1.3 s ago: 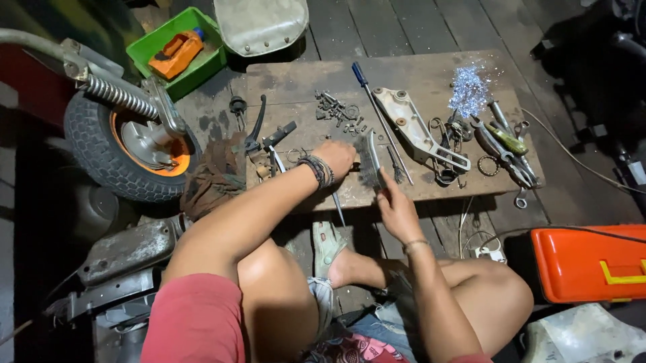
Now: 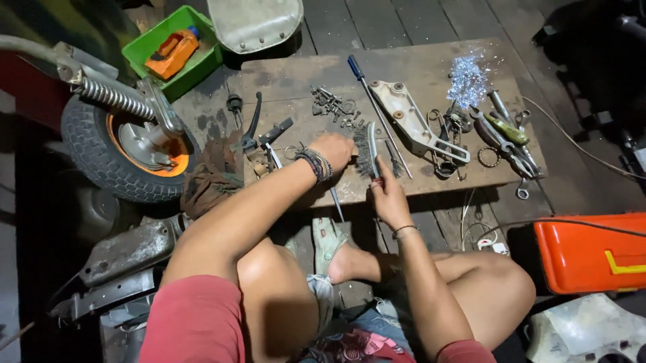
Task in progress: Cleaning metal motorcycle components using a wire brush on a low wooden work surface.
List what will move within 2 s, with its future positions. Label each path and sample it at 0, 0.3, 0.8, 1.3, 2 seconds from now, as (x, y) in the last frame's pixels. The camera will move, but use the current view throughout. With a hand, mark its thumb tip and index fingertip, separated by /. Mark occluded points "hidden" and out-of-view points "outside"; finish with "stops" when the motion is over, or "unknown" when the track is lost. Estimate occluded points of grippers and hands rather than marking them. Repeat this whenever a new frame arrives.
wire brush with gray handle: (370, 151) (376, 164) (374, 165) (372, 157) (368, 146)
right hand: (373, 186)/(377, 158) (382, 199)/(384, 172) (382, 201)/(383, 175) (378, 194)/(379, 164) (375, 183)/(377, 152)

